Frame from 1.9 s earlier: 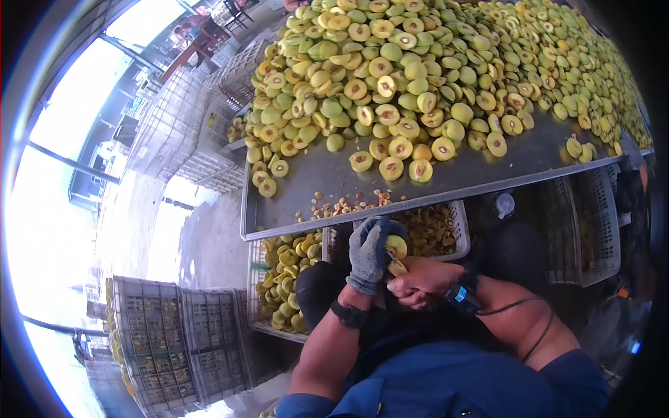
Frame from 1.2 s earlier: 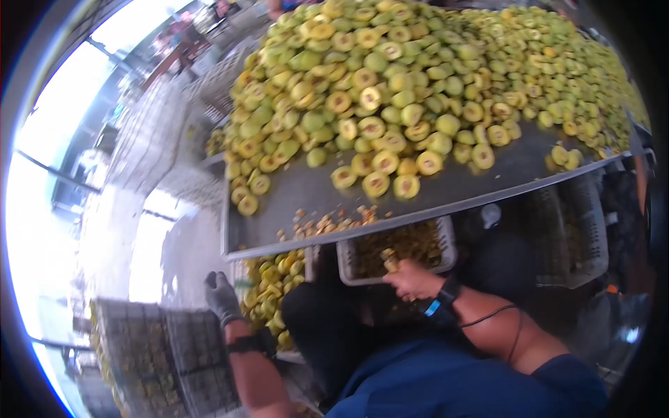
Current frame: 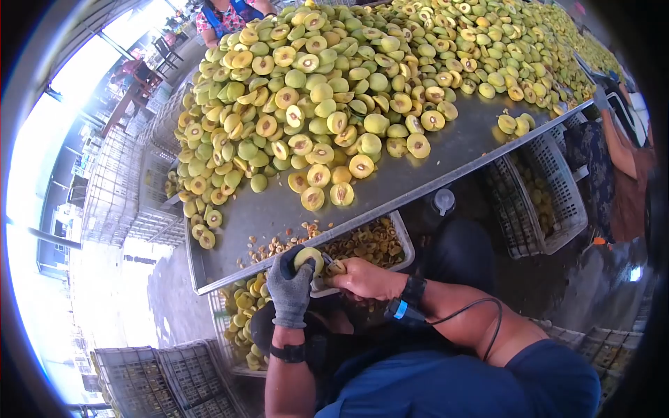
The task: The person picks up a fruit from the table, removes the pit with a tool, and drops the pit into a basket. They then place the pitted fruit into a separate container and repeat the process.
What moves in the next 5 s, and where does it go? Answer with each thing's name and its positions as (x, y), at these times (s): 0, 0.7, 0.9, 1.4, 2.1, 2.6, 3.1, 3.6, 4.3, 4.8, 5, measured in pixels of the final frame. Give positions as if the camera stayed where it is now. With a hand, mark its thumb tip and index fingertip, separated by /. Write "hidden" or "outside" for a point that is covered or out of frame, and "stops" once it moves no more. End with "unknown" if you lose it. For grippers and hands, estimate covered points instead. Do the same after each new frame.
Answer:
wooden-handled pitting tool: (334, 265) (328, 284) (327, 282) (328, 285) (340, 254) (342, 233) (346, 235) (339, 251) (329, 272) (330, 271) (329, 284)
yellow-green fruit half: (308, 260) (319, 276) (315, 272) (303, 270) hidden hidden hidden hidden hidden hidden hidden
yellow-green fruit half: (313, 199) (313, 199) (313, 199) (313, 199) (313, 199) (326, 209) (324, 225) (323, 241) (314, 266) (318, 260) (323, 265)
left hand: (310, 263)/(302, 249) (314, 267)/(313, 254) (301, 262)/(306, 256) (282, 255)/(298, 252) (298, 206)/(291, 202) (324, 213)/(317, 203) (326, 231)/(319, 217) (323, 249)/(316, 234) (299, 256)/(310, 248) (305, 248)/(314, 245) (308, 249)/(325, 248)
right hand: (328, 284)/(327, 288) (327, 301)/(329, 304) (326, 295)/(328, 293) (327, 303)/(339, 309) (336, 269)/(338, 270) (341, 246)/(346, 239) (349, 248)/(355, 242) (341, 267)/(346, 262) (331, 284)/(330, 282) (329, 287)/(335, 283) (328, 303)/(341, 307)

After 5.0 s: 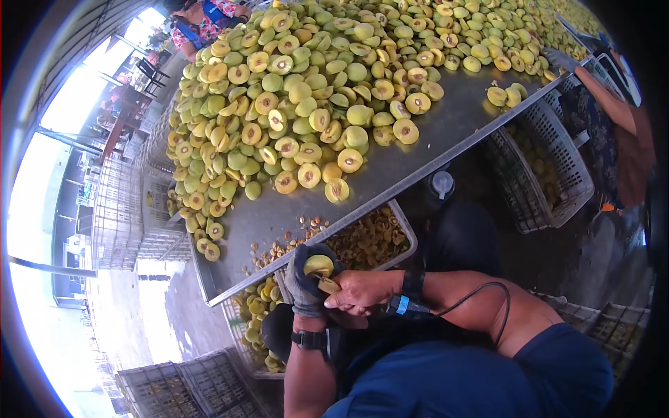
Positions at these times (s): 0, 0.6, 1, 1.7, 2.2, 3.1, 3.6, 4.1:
wooden-handled pitting tool: (327, 285) (332, 264) (330, 239) (330, 260) (332, 269) (321, 292) (346, 266) (365, 242)
yellow-green fruit half: (286, 182) (286, 182) (286, 181) (303, 253) (317, 263) (311, 275) (249, 298) hidden
left hand: (302, 253)/(319, 250) (221, 299)/(222, 297) (283, 184)/(276, 177) (301, 261)/(294, 242) (315, 267)/(309, 253) (293, 263)/(301, 260) (220, 291)/(231, 286) (327, 193)/(318, 182)
right hand: (328, 304)/(341, 307) (331, 270)/(338, 281) (323, 249)/(325, 248) (329, 273)/(335, 261) (333, 282)/(336, 274) (321, 311)/(331, 313) (339, 283)/(350, 286) (356, 253)/(365, 260)

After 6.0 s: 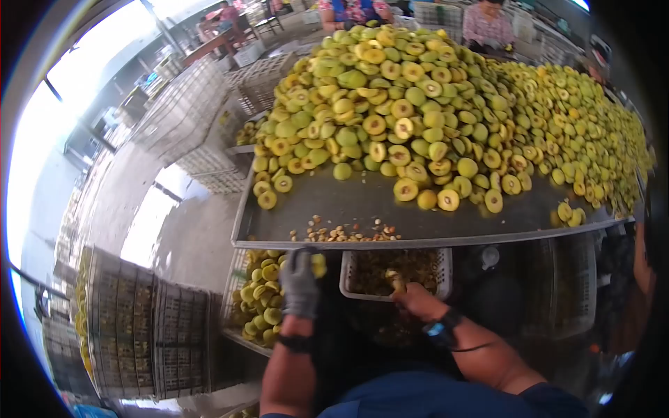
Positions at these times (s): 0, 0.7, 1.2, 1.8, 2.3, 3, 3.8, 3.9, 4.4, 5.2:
wooden-handled pitting tool: (397, 283) (391, 272) (414, 249) (405, 266) (403, 282) (403, 280) (406, 250) (408, 251) (401, 272) (413, 278)
yellow-green fruit half: (343, 170) (350, 172) (391, 241) (386, 257) (381, 265) hidden hidden hidden hidden hidden
yellow-green fruit half: hidden hidden hidden hidden hidden hidden (388, 219) (397, 232) (398, 255) hidden
left hand: (306, 252)/(311, 249) (359, 175)/(354, 160) (393, 231)/(399, 222) (392, 247)/(395, 240) (385, 246)/(392, 247) (277, 232)/(273, 229) (387, 222)/(383, 204) (394, 237)/(391, 218) (395, 256)/(392, 242) (290, 231)/(284, 231)
right hand: (392, 297)/(400, 301) (385, 280)/(387, 280) (407, 263)/(408, 254) (400, 282)/(398, 276) (394, 299)/(400, 303) (393, 292)/(398, 299) (403, 262)/(407, 254) (405, 265)/(411, 255) (398, 280)/(394, 272) (397, 290)/(402, 297)

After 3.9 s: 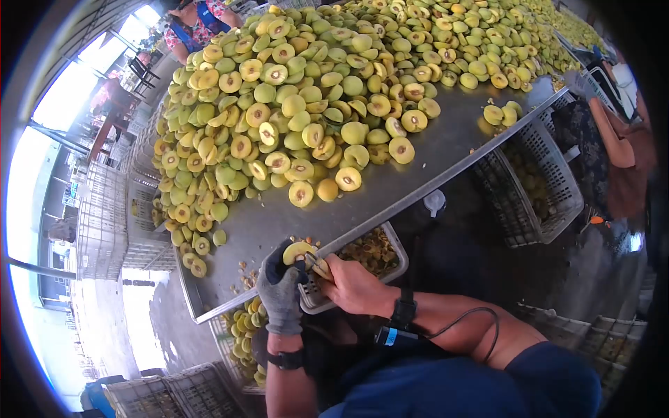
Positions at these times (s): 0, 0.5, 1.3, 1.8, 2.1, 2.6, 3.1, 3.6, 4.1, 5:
wooden-handled pitting tool: (320, 266) (325, 291) (346, 283) (330, 270) (322, 291) (324, 289) (329, 281) (322, 299) (324, 308) (326, 276)
yellow-green fruit half: (299, 254) (311, 278) hidden hidden hidden hidden hidden hidden hidden hidden
handful of green fruit halves: hidden hidden hidden hidden (238, 218) (238, 217) (260, 179) (231, 328) hidden hidden
yellow-green fruit half: hidden hidden hidden hidden hidden (304, 198) (304, 198) (304, 198) (304, 198) (289, 232)
left hand: (297, 263)/(286, 243) (307, 281)/(298, 269) (219, 296)/(217, 297) (229, 183)/(220, 185) (236, 222)/(234, 219) (235, 203)/(234, 198) (265, 184)/(252, 169) (229, 326)/(222, 319) (216, 323)/(215, 321) (278, 238)/(274, 228)
right hand: (324, 283)/(326, 268) (324, 301)/(319, 293) (335, 303)/(344, 307) (323, 286)/(333, 291) (318, 307)/(322, 308) (320, 306)/(321, 307) (325, 296)/(329, 298) (320, 315)/(328, 314) (323, 322)/(332, 323) (325, 291)/(328, 281)

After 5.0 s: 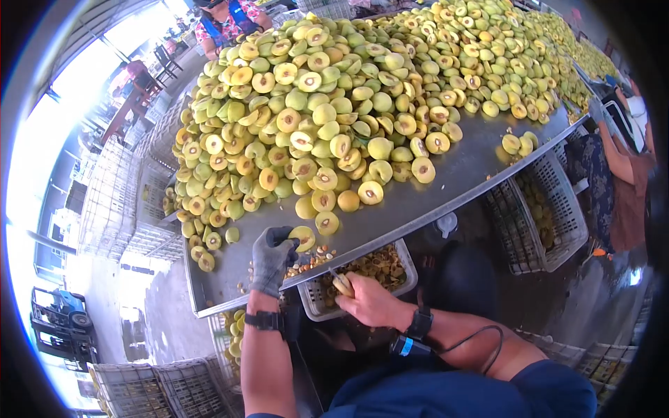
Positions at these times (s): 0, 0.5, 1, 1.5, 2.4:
wooden-handled pitting tool: (342, 283) (355, 264) (345, 280) (336, 289) (337, 307)
yellow-green fruit half: (302, 238) (323, 237) (321, 264) (316, 277) (320, 285)
left hand: (297, 241)/(293, 231) (329, 247)/(322, 233) (333, 280)/(322, 262) (324, 292)/(312, 279) (320, 301)/(314, 285)
right hand: (340, 298)/(343, 289) (352, 279)/(358, 269) (349, 297)/(356, 288) (345, 300)/(348, 293) (334, 317)/(331, 312)

